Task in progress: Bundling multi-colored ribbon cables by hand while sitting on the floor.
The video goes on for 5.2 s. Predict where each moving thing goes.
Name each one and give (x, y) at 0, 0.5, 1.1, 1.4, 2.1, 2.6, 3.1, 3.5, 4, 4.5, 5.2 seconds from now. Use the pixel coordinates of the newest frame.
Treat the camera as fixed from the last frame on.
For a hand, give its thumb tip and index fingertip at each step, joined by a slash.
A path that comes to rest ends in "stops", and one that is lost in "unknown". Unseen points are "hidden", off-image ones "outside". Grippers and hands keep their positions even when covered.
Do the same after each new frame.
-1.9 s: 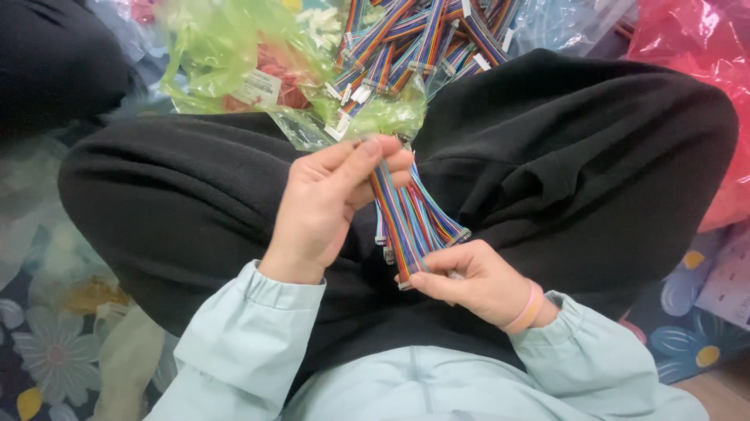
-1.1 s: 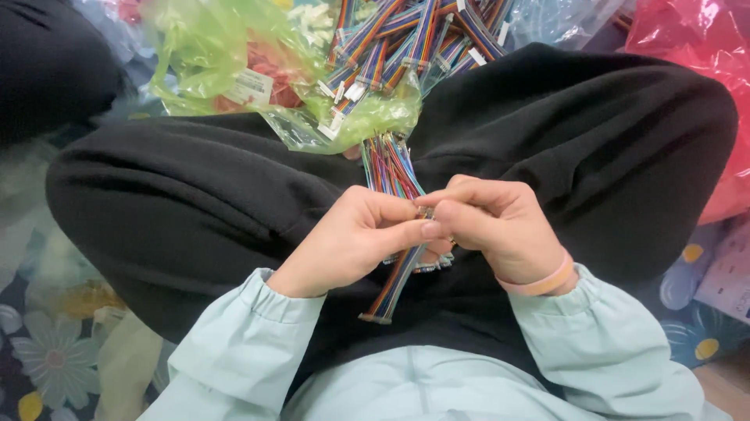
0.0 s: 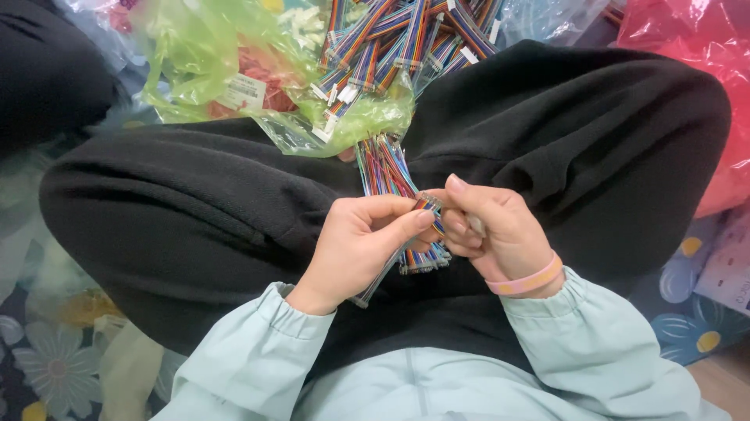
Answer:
rainbow ribbon cable: (390, 260) (394, 249) (390, 253) (392, 249) (387, 251) (373, 268) (377, 267) (380, 268) (389, 271) (377, 268) (375, 262)
handful of white plastic connectors: (476, 225) hidden hidden hidden (458, 210) (459, 236) (464, 258) (465, 252) (470, 250) (476, 247) (474, 254)
white plastic connector: hidden hidden hidden hidden hidden (448, 208) (445, 224) (442, 227) (441, 223) (449, 231) (444, 232)
left hand: (426, 220)/(434, 223) (424, 216)/(433, 214) (421, 212)/(434, 210) (425, 215)/(436, 212) (422, 205)/(432, 200) (424, 232)/(433, 228) (428, 235)/(435, 233) (431, 248)/(440, 250) (441, 248)/(450, 247) (429, 256)/(434, 260) (428, 251)/(427, 256)
right hand: (459, 184)/(428, 199) (438, 193)/(427, 192) (443, 184)/(431, 192) (441, 193)/(430, 192) (455, 198)/(435, 153) (454, 233)/(436, 175) (443, 241)/(427, 221) (443, 259)/(417, 235) (452, 231)/(441, 223) (458, 230)/(446, 222) (458, 240)/(443, 223)

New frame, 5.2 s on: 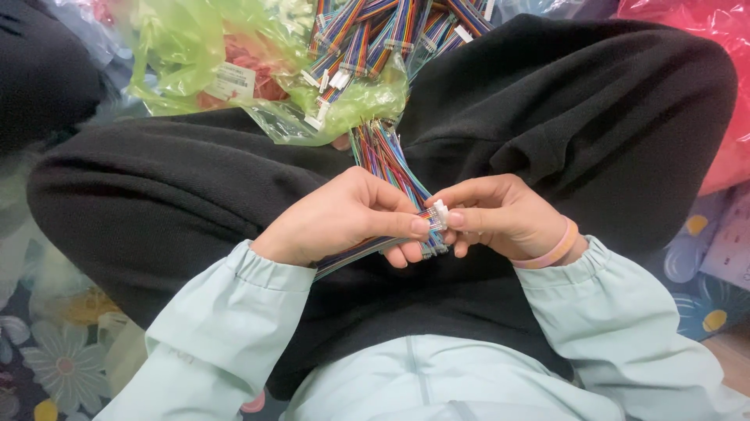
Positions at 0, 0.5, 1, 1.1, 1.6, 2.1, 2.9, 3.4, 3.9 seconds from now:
rainbow ribbon cable: (370, 247) (372, 248) (371, 246) (371, 244) (370, 244) (377, 242) (400, 211) (404, 208) (413, 199)
handful of white plastic connectors: (471, 235) (477, 234) (474, 234) (474, 234) (474, 231) (474, 230) (464, 200) (464, 199) (464, 193)
white plastic connector: (441, 214) (442, 214) (440, 214) (440, 214) (437, 212) (435, 212) (430, 203) (431, 203) (432, 197)
left hand: (422, 230)/(422, 237) (422, 234)/(422, 240) (422, 230)/(422, 236) (421, 231)/(424, 236) (423, 229)/(421, 235) (419, 229)/(418, 235) (416, 215)/(423, 225) stops
right hand: (455, 222)/(439, 205) (454, 218)/(439, 203) (453, 219)/(438, 206) (454, 218)/(439, 205) (451, 215)/(439, 202) (447, 213)/(436, 204) (433, 210)/(428, 200) (431, 212)/(430, 203) (438, 203)/(434, 195)

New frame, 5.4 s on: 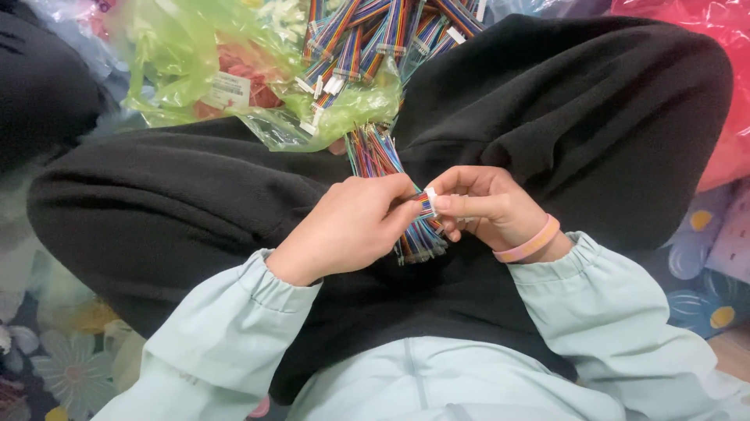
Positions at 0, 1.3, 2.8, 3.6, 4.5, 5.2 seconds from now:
rainbow ribbon cable: hidden hidden hidden hidden (410, 201) (382, 168)
handful of white plastic connectors: hidden hidden (454, 181) (458, 185) hidden (441, 233)
left hand: (415, 207)/(408, 218) (409, 193)/(405, 206) (390, 269)/(390, 224) (418, 229)/(437, 217) (429, 262)/(437, 239) (400, 202)/(397, 207)
right hand: (438, 202)/(433, 196) (437, 200)/(431, 190) (454, 154)/(425, 134) (466, 149)/(437, 133) (440, 217)/(441, 245) (420, 206)/(403, 229)

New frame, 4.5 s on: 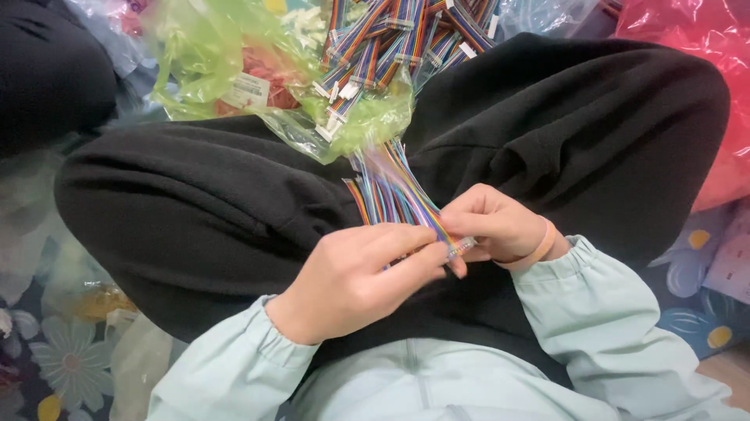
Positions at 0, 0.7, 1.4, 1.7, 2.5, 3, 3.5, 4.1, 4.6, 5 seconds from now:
rainbow ribbon cable: (420, 205) (393, 169) (381, 175) (381, 171) (368, 210) (392, 265) (391, 265) (387, 250) stops
left hand: (437, 268)/(446, 245) (410, 205)/(406, 210) (391, 167)/(398, 167) (402, 199)/(408, 209) (351, 143)/(369, 133) (428, 220)/(431, 227) (429, 222)/(433, 232) (426, 206)/(432, 208) (425, 210)/(432, 209) (428, 213)/(435, 212)
right hand: (447, 222)/(446, 250) (428, 210)/(410, 232) (404, 236)/(411, 241) (410, 234)/(418, 241) (404, 271)/(396, 274) (425, 195)/(424, 203) (423, 202)/(420, 199) (436, 175)/(430, 186) (439, 175)/(436, 191) (442, 178)/(442, 194)

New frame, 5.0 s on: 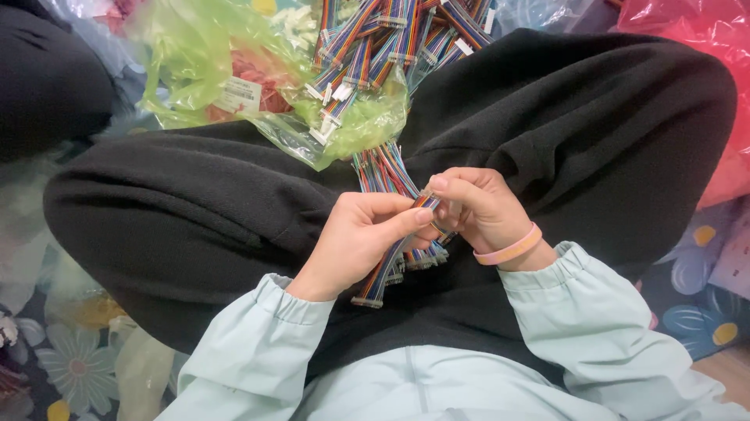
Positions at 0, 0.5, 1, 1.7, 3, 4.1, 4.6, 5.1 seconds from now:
rainbow ribbon cable: (390, 254) (390, 250) (393, 250) (387, 245) (374, 243) (370, 253) (364, 256) hidden
handful of white plastic connectors: hidden hidden hidden hidden (435, 195) hidden (437, 232) (439, 223)
left hand: (423, 214)/(431, 214) (424, 209)/(430, 210) (425, 210)/(431, 213) (423, 201)/(429, 202) (409, 199)/(415, 200) (414, 223)/(423, 224) (414, 230)/(421, 231) (198, 2)/(198, 2)
right hand: (438, 179)/(438, 195) (441, 176)/(439, 196) (432, 180)/(429, 205) (428, 174)/(426, 189) (430, 204)/(413, 143) (424, 214)/(412, 188) (425, 216)/(409, 204) (428, 206)/(415, 196)

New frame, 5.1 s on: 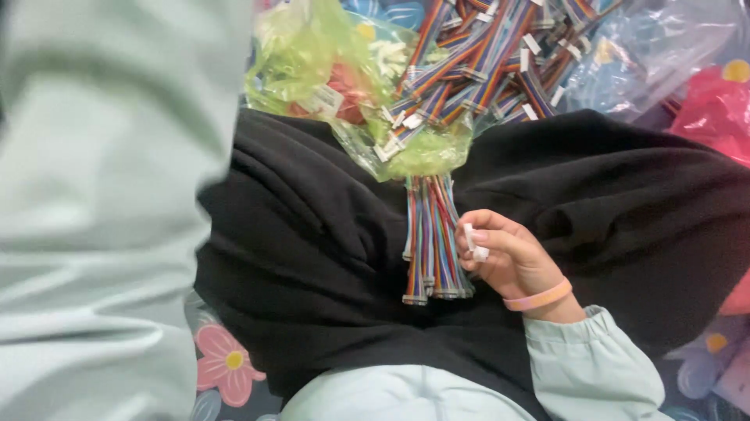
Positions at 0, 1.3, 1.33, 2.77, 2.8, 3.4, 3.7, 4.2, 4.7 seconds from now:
rainbow ribbon cable: hidden (424, 250) (423, 250) (405, 245) stops
white plastic connector: (469, 235) (482, 246) (481, 245) (474, 225) stops
left hand: (327, 5)/(326, 4) (475, 238)/(482, 236) (475, 238)/(482, 236) (456, 237)/(455, 242) (456, 237)/(454, 242) (457, 240)/(454, 247) (456, 238)/(453, 244) stops
right hand: (474, 233)/(462, 221) (485, 222)/(464, 209) stops

